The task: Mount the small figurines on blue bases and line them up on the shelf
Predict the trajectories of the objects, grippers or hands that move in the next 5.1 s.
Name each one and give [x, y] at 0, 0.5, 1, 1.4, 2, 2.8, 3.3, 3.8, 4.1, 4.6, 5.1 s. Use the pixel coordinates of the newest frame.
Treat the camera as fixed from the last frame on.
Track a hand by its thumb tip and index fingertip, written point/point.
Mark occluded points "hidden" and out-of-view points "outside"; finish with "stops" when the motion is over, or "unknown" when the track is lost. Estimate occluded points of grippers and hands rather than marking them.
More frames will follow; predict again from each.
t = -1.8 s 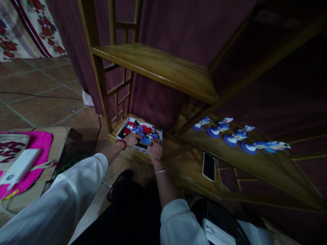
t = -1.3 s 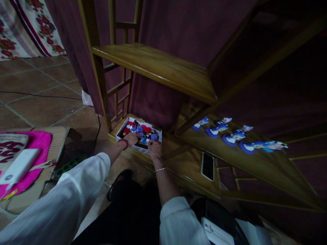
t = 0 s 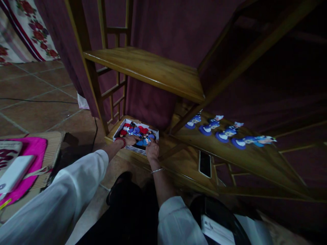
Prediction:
left hand: [135, 143]/[140, 142] [138, 143]/[143, 142] [142, 141]/[146, 142] [141, 140]/[145, 141] [141, 139]/[142, 133] [129, 141]/[129, 143] unknown
right hand: [150, 144]/[150, 138] [150, 145]/[149, 140] [151, 145]/[150, 140] [150, 145]/[149, 141] [148, 145]/[146, 144] [149, 143]/[148, 142] stops

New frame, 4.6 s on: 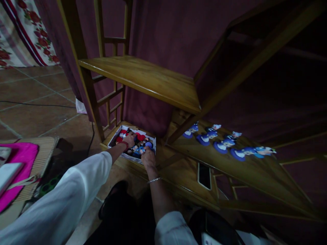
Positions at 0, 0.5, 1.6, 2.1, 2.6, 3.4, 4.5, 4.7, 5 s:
small white and blue figurine: hidden hidden [146, 153] [149, 161] [154, 182] [168, 229] [182, 202] [183, 197] [180, 189]
round purple-blue base: hidden hidden [136, 141] [139, 164] [141, 175] [150, 215] [168, 196] [170, 192] [168, 188]
left hand: [133, 142]/[138, 135] [133, 139]/[135, 138] [138, 147]/[141, 144] [143, 159]/[144, 159] [138, 170]/[142, 174] [146, 211]/[149, 216] [159, 190]/[165, 197] [162, 186]/[169, 193] [161, 182]/[167, 187]
right hand: [145, 152]/[144, 150] [145, 152]/[144, 149] [145, 154]/[148, 148] [145, 163]/[148, 152] [151, 187]/[154, 172] outside/[173, 215] [179, 218]/[183, 195] [181, 212]/[183, 190] [180, 203]/[180, 181]

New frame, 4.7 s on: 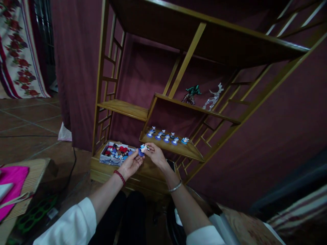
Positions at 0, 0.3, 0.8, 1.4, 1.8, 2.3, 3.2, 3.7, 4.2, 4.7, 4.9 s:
round purple-blue base: [141, 152] [140, 151] [140, 150] [139, 149] [138, 149] [139, 150] [141, 154] [142, 156] [145, 156] stops
left hand: [138, 150]/[140, 151] [137, 149]/[140, 150] [137, 149]/[139, 149] [136, 148]/[139, 148] [136, 148]/[138, 148] [137, 150]/[138, 148] [139, 152]/[141, 149] [140, 153]/[142, 152] [142, 155]/[143, 154] stops

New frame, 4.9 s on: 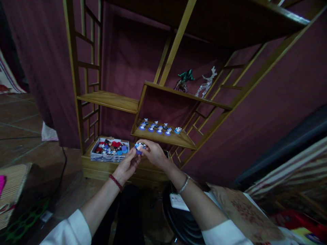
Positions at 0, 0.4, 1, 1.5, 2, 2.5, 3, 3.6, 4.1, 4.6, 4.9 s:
small white and blue figurine: [140, 146] [139, 147] [142, 146] [147, 145] [151, 146] [159, 146] [165, 146] [174, 142] [181, 138] [183, 134] [182, 133]
round purple-blue base: [138, 151] [138, 151] [141, 150] [145, 149] [150, 151] [157, 150] [164, 149] [173, 145] [180, 141] [183, 137] [182, 136]
left hand: [136, 150]/[137, 148] [136, 150]/[137, 147] [139, 150]/[140, 148] [143, 150]/[144, 146] [148, 151]/[149, 146] [157, 151]/[159, 147] [163, 149]/[164, 147] [172, 146]/[173, 145] [179, 146]/[182, 141] [180, 145]/[183, 140] [181, 143]/[181, 139]
right hand: [140, 148]/[137, 143] [139, 149]/[135, 143] [142, 149]/[139, 143] [147, 150]/[147, 141] [151, 149]/[149, 145] [159, 149]/[156, 145] [164, 150]/[163, 144] [172, 148]/[171, 142] [179, 143]/[179, 139] [180, 138]/[181, 135] [180, 137]/[180, 135]

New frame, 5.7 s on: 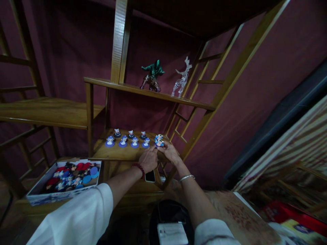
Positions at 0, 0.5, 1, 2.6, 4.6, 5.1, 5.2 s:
small white and blue figurine: [160, 142] [157, 150] [134, 163] [85, 174] [89, 176] stops
round purple-blue base: [159, 146] [156, 153] [136, 165] [82, 175] [76, 171] stops
left hand: [157, 156]/[160, 151] [153, 160]/[154, 149] [136, 176]/[135, 160] [73, 182]/[80, 171] [84, 176]/[88, 175] [82, 179]/[86, 175] [81, 180]/[86, 174]
right hand: [157, 148]/[158, 144] [154, 157]/[154, 151] [129, 172]/[131, 165] [80, 176]/[84, 174] [85, 177]/[89, 176] stops

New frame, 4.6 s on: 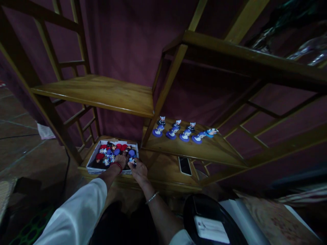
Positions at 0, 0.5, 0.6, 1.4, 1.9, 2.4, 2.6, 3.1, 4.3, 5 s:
small white and blue figurine: [133, 161] [133, 161] [133, 161] [134, 160] [134, 165] [138, 174] [142, 177] [153, 186] [165, 190] [163, 190]
round light blue base: hidden hidden hidden [122, 164] [120, 181] [118, 213] [122, 232] outside outside outside
left hand: [126, 159]/[128, 158] [125, 162]/[127, 158] [124, 163]/[127, 158] [123, 161]/[125, 155] [124, 170]/[126, 162] [124, 182]/[127, 175] [127, 187]/[129, 181] [139, 196]/[142, 191] [152, 197]/[154, 198] [151, 198]/[155, 200]
right hand: [130, 162]/[131, 161] [130, 163]/[132, 161] [130, 163]/[132, 161] [131, 162]/[131, 161] [130, 170]/[132, 164] [134, 180]/[138, 170] [137, 187]/[141, 174] [149, 197]/[151, 180] [163, 202]/[162, 184] [162, 203]/[160, 185]

